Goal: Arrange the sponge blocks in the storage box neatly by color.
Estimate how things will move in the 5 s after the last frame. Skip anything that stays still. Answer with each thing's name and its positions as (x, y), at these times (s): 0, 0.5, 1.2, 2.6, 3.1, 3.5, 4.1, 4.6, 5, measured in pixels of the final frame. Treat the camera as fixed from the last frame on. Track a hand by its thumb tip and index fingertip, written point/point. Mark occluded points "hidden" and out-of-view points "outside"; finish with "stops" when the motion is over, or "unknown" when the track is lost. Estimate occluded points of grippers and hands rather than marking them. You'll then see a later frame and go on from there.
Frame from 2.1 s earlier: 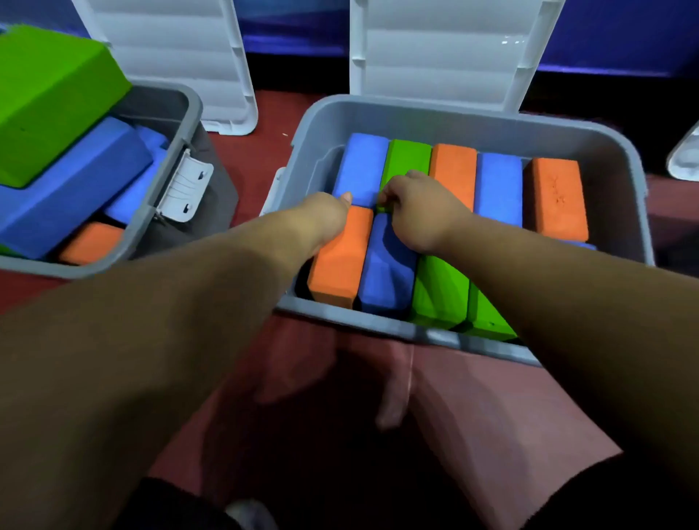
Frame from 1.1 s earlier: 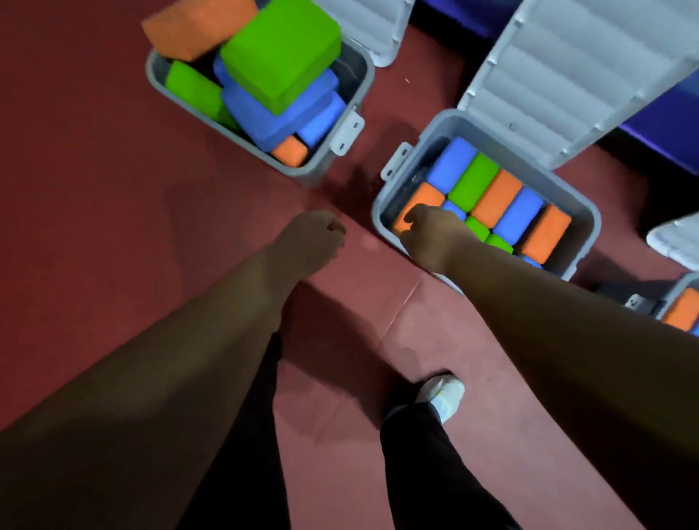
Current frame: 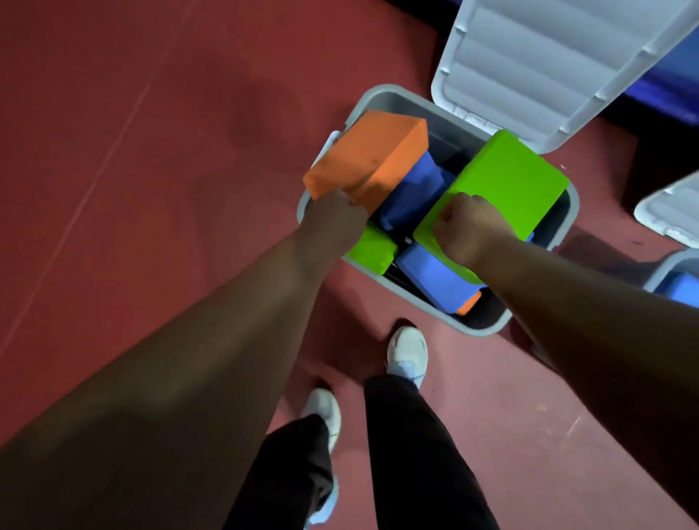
orange sponge block: (368, 158) (368, 158) (380, 98) (356, 159) stops
green sponge block: (497, 197) (492, 189) (489, 196) (406, 68) (408, 74) (406, 83) (384, 87) stops
blue sponge block: (437, 279) (437, 279) (437, 279) (437, 279) (437, 279) (437, 279) (459, 253) (506, 211) (559, 218)
left hand: (355, 210)/(357, 216) (354, 167)/(347, 183) (342, 124)/(338, 139) (356, 90)/(333, 63) (365, 83)/(384, 58) (362, 86)/(370, 67) (467, 228)/(432, 219) (482, 193)/(486, 190) (470, 209)/(476, 200)
right hand: (447, 223)/(452, 224) (420, 216)/(436, 207) (419, 215)/(433, 214) (385, 134)/(400, 126) (408, 157)/(403, 124) (411, 159)/(401, 128) (502, 243)/(498, 250) (535, 212)/(532, 219) (565, 218)/(581, 224)

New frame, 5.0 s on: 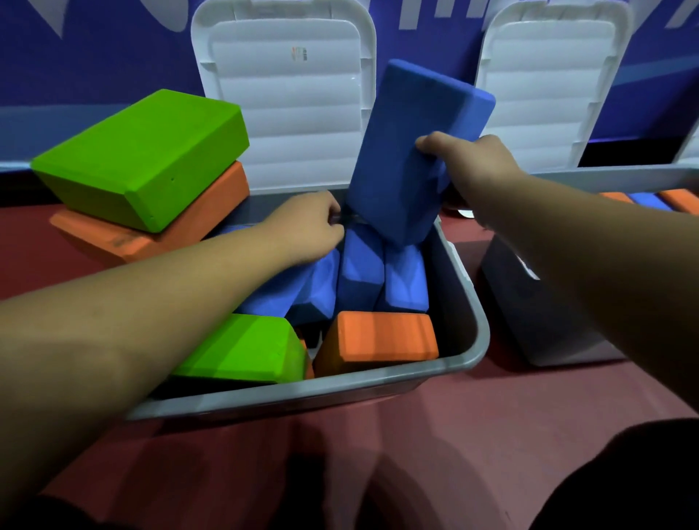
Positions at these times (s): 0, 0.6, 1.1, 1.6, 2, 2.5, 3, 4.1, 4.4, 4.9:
blue sponge block: (415, 151) (394, 155) (359, 140) (351, 160) (302, 182) (272, 109) (159, 70) (134, 117) stops
blue sponge block: (275, 290) (276, 279) (243, 260) (242, 275) (235, 263) stops
left hand: (337, 228)/(336, 223) (312, 282)/(294, 234) (285, 253)/(263, 215) (265, 237)/(219, 198) (210, 183)/(210, 177) (267, 149)/(175, 97) (143, 93)/(43, 49) (321, 272)/(325, 260) (360, 304)/(359, 287) (360, 325)/(368, 290)
right hand: (419, 140)/(437, 153) (398, 137)/(415, 157) (351, 114)/(386, 131) (377, 111)/(375, 157) (311, 126)/(319, 169) (308, 62)/(298, 119) (225, 88)/(217, 128) (375, 252)/(373, 257) (402, 276)/(378, 273) (409, 260)/(392, 266)

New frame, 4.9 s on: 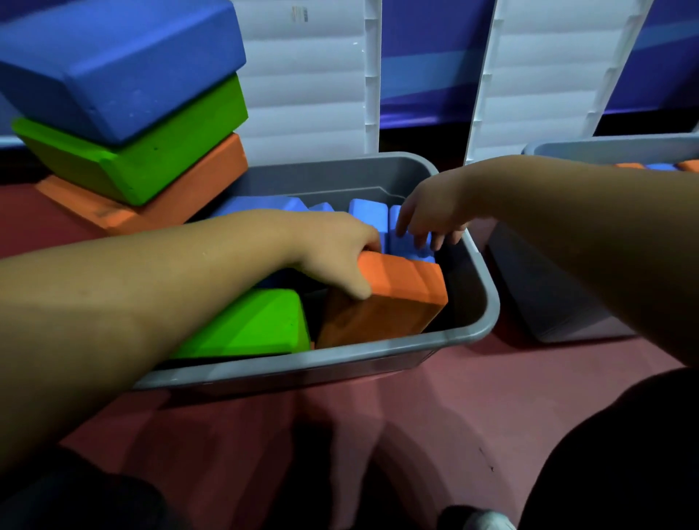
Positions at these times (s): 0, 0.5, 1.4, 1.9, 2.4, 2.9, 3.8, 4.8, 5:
orange sponge block: (388, 297) (346, 102) outside (67, 6) stops
blue sponge block: (260, 213) (260, 213) (260, 213) (260, 213) (260, 213) (260, 213) (301, 225) (249, 191) (270, 159)
blue sponge block: (369, 222) (369, 222) (369, 222) (369, 222) (369, 222) (377, 245) (361, 249) stops
blue sponge block: (410, 235) (410, 235) (410, 235) (410, 235) (413, 265) (428, 238) (413, 232) (399, 169) (399, 169)
left hand: (366, 295)/(374, 260) outside/(257, 33) outside (287, 187)/(299, 192) (345, 280)/(360, 254) (354, 256)/(350, 226) (320, 245)/(328, 214) (276, 189)/(257, 131) (295, 153)/(275, 122)
right hand: (416, 229)/(398, 237) (412, 72)/(385, 152) (195, 12)/outside (342, 149)/(342, 164) (402, 243)/(430, 244) (398, 239)/(414, 204) (393, 210)/(393, 208) (308, 170)/(305, 185) (324, 129)/(318, 150)

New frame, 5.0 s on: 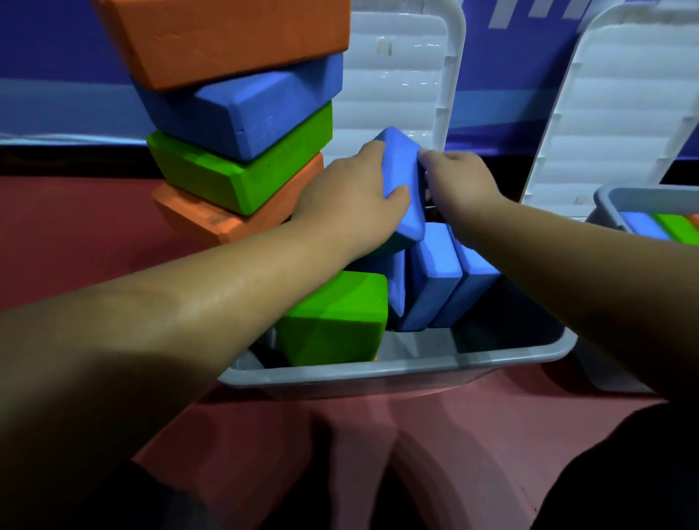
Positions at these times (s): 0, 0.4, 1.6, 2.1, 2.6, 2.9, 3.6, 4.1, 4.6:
blue sponge block: (398, 191) (557, 200) (581, 253) (534, 270) (526, 279) (524, 286) (520, 286) (511, 295) (520, 292)
blue sponge block: (472, 275) (472, 275) (472, 275) (472, 275) (472, 275) (472, 275) (482, 213) (473, 220) (477, 230)
left hand: (404, 184)/(383, 153) (549, 121)/(522, 107) (594, 258)/(510, 194) (547, 230)/(489, 217) (536, 261)/(488, 250) (530, 264)/(492, 240) (466, 228)/(457, 208) (487, 238)/(440, 212) (502, 237)/(447, 225)
right hand: (424, 162)/(413, 180) (564, 96)/(562, 120) (572, 176)/(545, 198) (521, 203)/(506, 215) (505, 229)/(501, 233) (502, 240)/(495, 236) (488, 254)/(494, 243) (483, 276)/(503, 266) (490, 274)/(531, 274)

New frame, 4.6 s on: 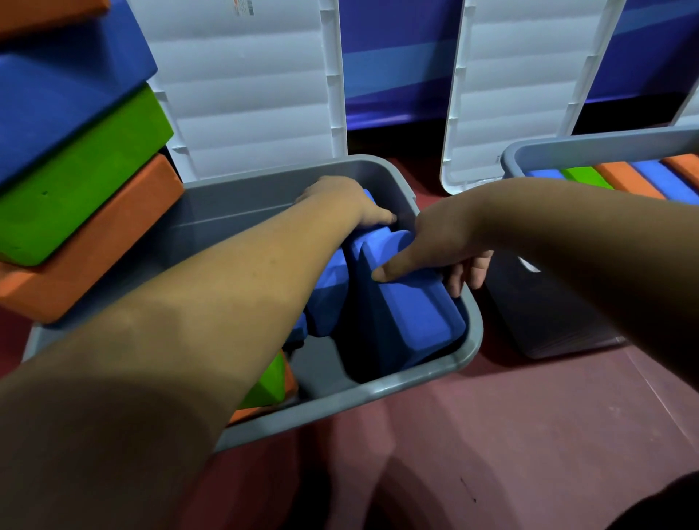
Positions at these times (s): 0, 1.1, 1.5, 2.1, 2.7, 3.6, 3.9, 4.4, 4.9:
blue sponge block: (410, 301) (400, 311) (403, 315) (398, 313) (406, 315) stops
green sponge block: (268, 382) (268, 382) (268, 382) (268, 382) (195, 358) (326, 278) (338, 277) (353, 308) (341, 308)
blue sponge block: (328, 290) (328, 290) (328, 290) (315, 281) (282, 238) stops
blue sponge block: (369, 224) (363, 223) (367, 226) (342, 217) stops
left hand: (402, 225)/(347, 216) (382, 266)/(354, 209) (386, 279)/(361, 214) (344, 241)/(330, 203) (183, 382)/(185, 332) (317, 187)/(312, 236) (329, 210)/(341, 243) (367, 274)/(363, 295) (329, 274)/(340, 263)
right hand: (377, 282)/(427, 271) (391, 286)/(426, 285) (395, 293)/(434, 294) (385, 264)/(412, 266) (286, 345)/(254, 329) (338, 227)/(290, 214) (343, 221)/(316, 219) (330, 241)/(332, 249) (318, 249)/(326, 252)

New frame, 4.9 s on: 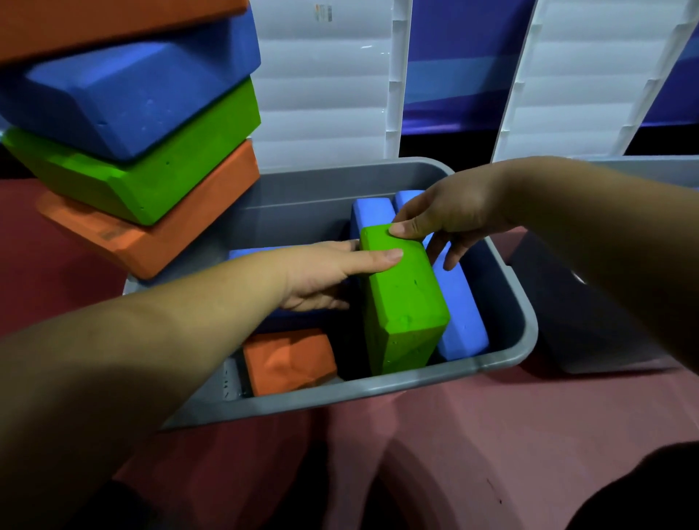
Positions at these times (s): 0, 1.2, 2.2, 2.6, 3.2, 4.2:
green sponge block: (402, 295) (402, 314) (390, 315) stops
blue sponge block: (273, 268) (273, 268) (286, 290) (273, 292) (237, 286) (294, 278)
left hand: (402, 260)/(404, 254) (399, 286)/(362, 236) (297, 314)/(267, 254) (271, 321)/(242, 303) (268, 208)/(272, 227) (285, 294)/(315, 251)
right hand: (391, 236)/(391, 242) (397, 275)/(419, 253) (373, 238)/(369, 225) (319, 259)/(315, 263) (273, 207)/(313, 240) (300, 232)/(354, 228)

